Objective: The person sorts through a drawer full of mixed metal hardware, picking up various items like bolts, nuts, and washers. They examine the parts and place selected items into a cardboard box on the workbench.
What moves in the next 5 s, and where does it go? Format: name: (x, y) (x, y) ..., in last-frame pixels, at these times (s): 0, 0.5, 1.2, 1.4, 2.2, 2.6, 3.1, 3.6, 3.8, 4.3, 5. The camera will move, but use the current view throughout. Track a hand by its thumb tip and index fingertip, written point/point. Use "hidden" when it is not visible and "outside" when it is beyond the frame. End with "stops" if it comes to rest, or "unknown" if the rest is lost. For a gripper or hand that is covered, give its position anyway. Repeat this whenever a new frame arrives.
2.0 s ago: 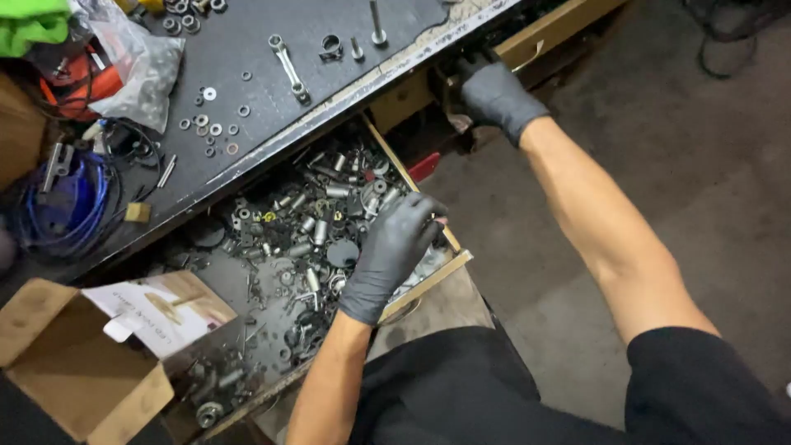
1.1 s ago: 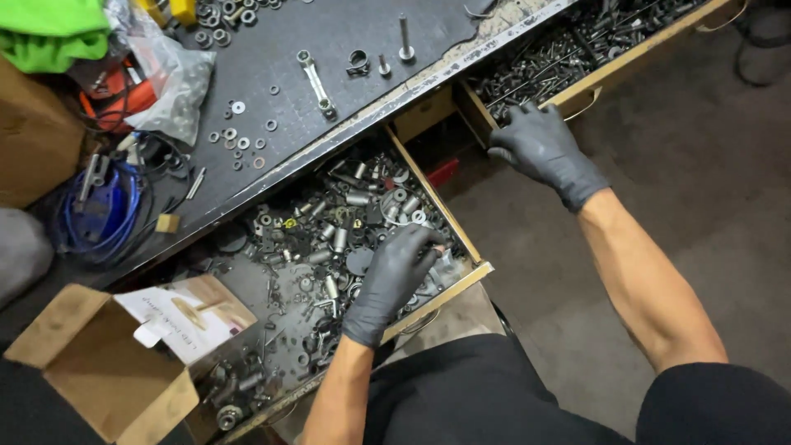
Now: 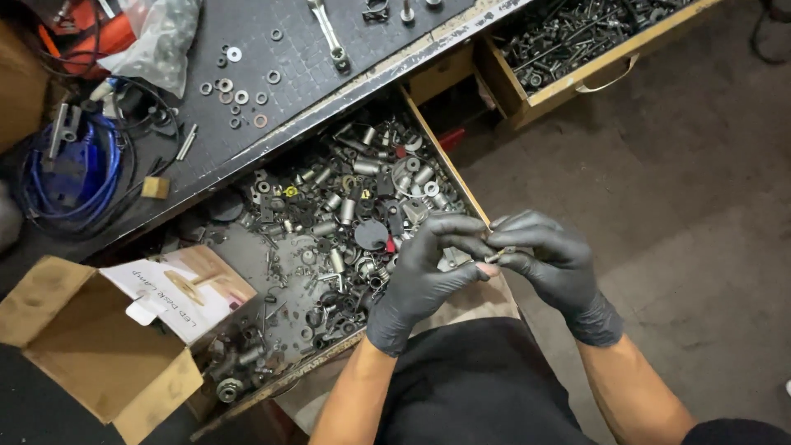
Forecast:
small silver bolt: (492, 237) (602, 121) hidden hidden hidden hidden hidden hidden hidden hidden hidden
small silver bolt: hidden hidden (478, 241) (473, 259) (452, 284) hidden hidden hidden hidden hidden hidden
left hand: (495, 272)/(480, 221) (484, 266)/(470, 252) (479, 249)/(455, 205) (474, 266)/(446, 211) (461, 300)/(441, 282) (358, 288)/(363, 277) (332, 325)/(333, 316) (294, 288)/(288, 274) (295, 274)/(289, 274) (316, 278)/(311, 274) (308, 291)/(302, 284)
right hand: (491, 259)/(492, 236) (596, 122)/(592, 97) (566, 108)/(564, 81) (514, 204)/(510, 175) (463, 299)/(456, 284) (568, 68)/(568, 44) (407, 204)/(395, 190) (332, 314)/(333, 300) (336, 305)/(335, 291) (327, 288)/(311, 274) (468, 190)/(470, 208)

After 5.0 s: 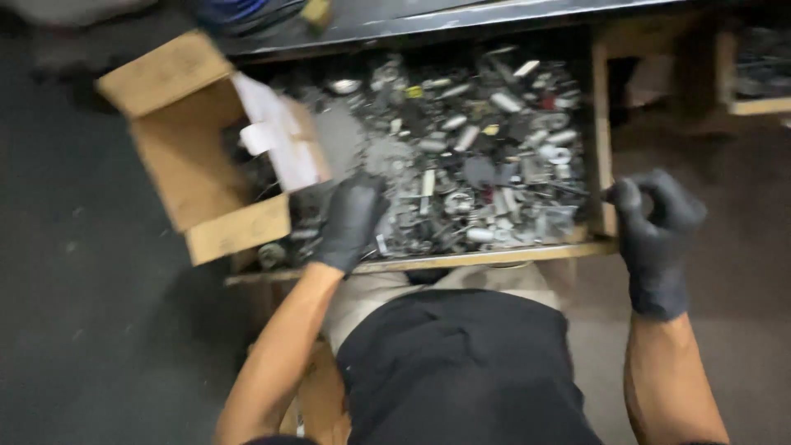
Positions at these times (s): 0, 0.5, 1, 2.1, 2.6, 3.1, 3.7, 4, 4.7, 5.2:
small grey metal fitting: hidden hidden (541, 281) (565, 274) (550, 271) hidden hidden hidden hidden hidden
left hand: (382, 204)/(381, 194) (444, 211)/(441, 199) (536, 278)/(536, 261) (564, 279)/(564, 299) (552, 276)/(551, 290) (355, 242)/(346, 234) (403, 181)/(405, 177) (401, 180)/(391, 176) (415, 227)/(402, 205) (295, 216)/(290, 194)
right hand: (627, 176)/(613, 195) outside (567, 285)/(570, 230) (573, 277)/(554, 254) (558, 272)/(539, 244) (453, 248)/(443, 215) (444, 209)/(435, 186) (447, 206)/(437, 190) (404, 225)/(403, 206) (496, 170)/(488, 147)

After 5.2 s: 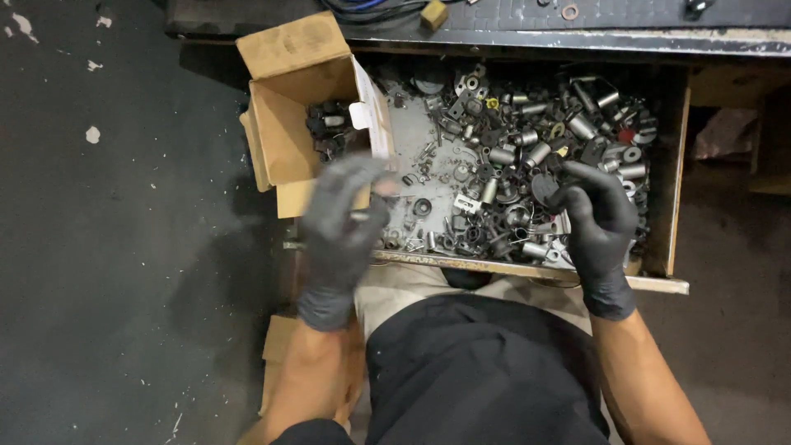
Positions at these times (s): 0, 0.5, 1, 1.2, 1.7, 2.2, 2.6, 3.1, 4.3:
left hand: (382, 190)/(386, 168) (418, 192)/(418, 172) (463, 192)/(460, 183) (488, 196)/(491, 187) (471, 209)/(482, 194) (462, 221)/(466, 185) (449, 184)/(453, 180) (464, 213)/(460, 196) (434, 206)/(442, 198)
right hand: (573, 185)/(568, 162) (467, 194)/(465, 186) (465, 203)/(472, 187) (558, 156)/(574, 143) (763, 41)/(786, 12) (509, 186)/(509, 168) (493, 179)/(491, 172) (490, 166)/(487, 157) (472, 186)/(473, 183)

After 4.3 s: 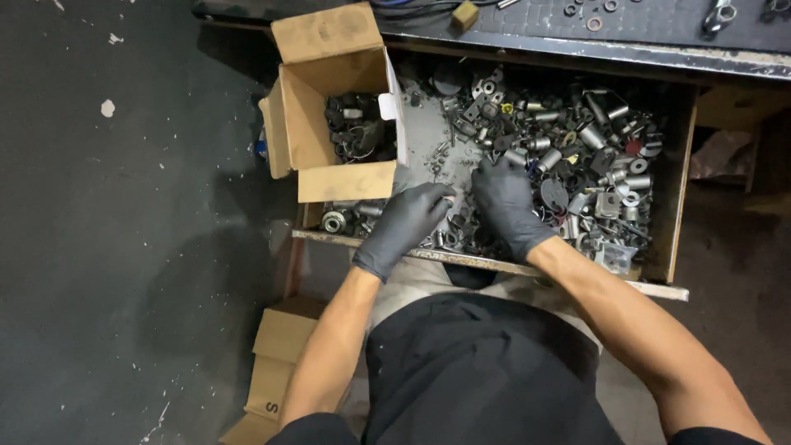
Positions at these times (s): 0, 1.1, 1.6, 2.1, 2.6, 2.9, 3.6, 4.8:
left hand: (448, 202)/(455, 195) (450, 230)/(456, 193) (454, 205)/(454, 173) (429, 176)/(431, 170) (446, 172)/(442, 166) (454, 174)/(446, 167) (509, 139)/(506, 136) (549, 207)/(566, 197)
right hand: (481, 187)/(482, 185) (563, 102)/(570, 99) (624, 37)/(611, 34) (483, 170)/(485, 165) (474, 176)/(469, 171) (478, 154)/(478, 145) (530, 131)/(535, 108) outside

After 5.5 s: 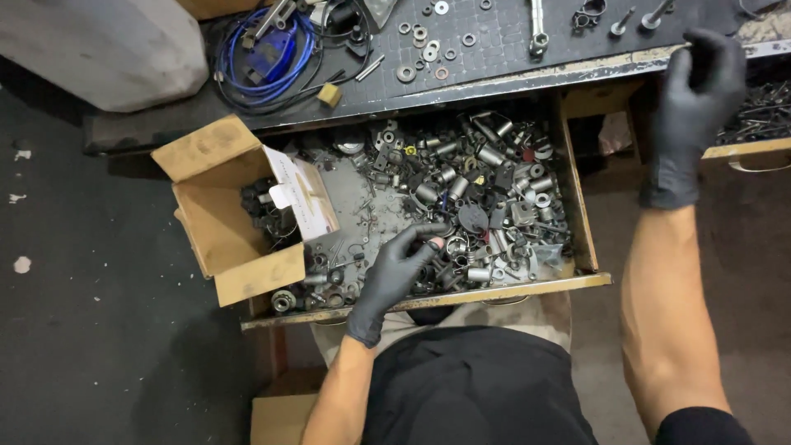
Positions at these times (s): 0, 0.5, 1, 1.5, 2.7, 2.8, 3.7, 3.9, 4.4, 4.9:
left hand: (440, 244)/(447, 229) (432, 245)/(441, 232) (451, 237)/(456, 216) (401, 278)/(401, 272) (395, 240)/(398, 226) (400, 247)/(400, 236) (372, 277)/(362, 260) (353, 271)/(346, 254) (419, 243)/(412, 227) (350, 277)/(335, 273)
right hand: (690, 51)/(695, 32) outside unknown

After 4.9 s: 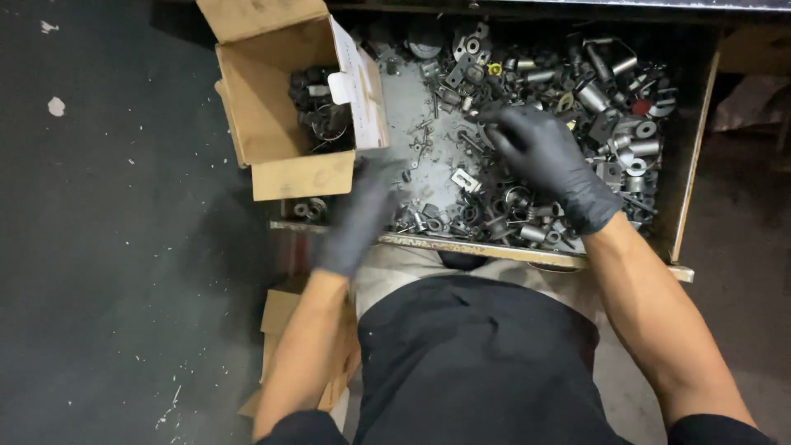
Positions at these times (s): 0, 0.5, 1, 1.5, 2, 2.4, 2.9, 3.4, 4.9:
left hand: (395, 204)/(380, 197) (411, 194)/(400, 194) (402, 198)/(407, 179) (406, 191)/(407, 181) (469, 168)/(473, 170) (515, 189)/(525, 186) (516, 217)/(524, 210) (537, 222)/(542, 216) (658, 208)/(667, 175)
right hand: (488, 142)/(484, 127) (500, 127)/(489, 107) (501, 133)/(489, 111) (495, 136)/(487, 114) (475, 183)/(482, 167) (552, 153)/(558, 151) (548, 146)/(554, 144) (586, 148)/(582, 180) outside

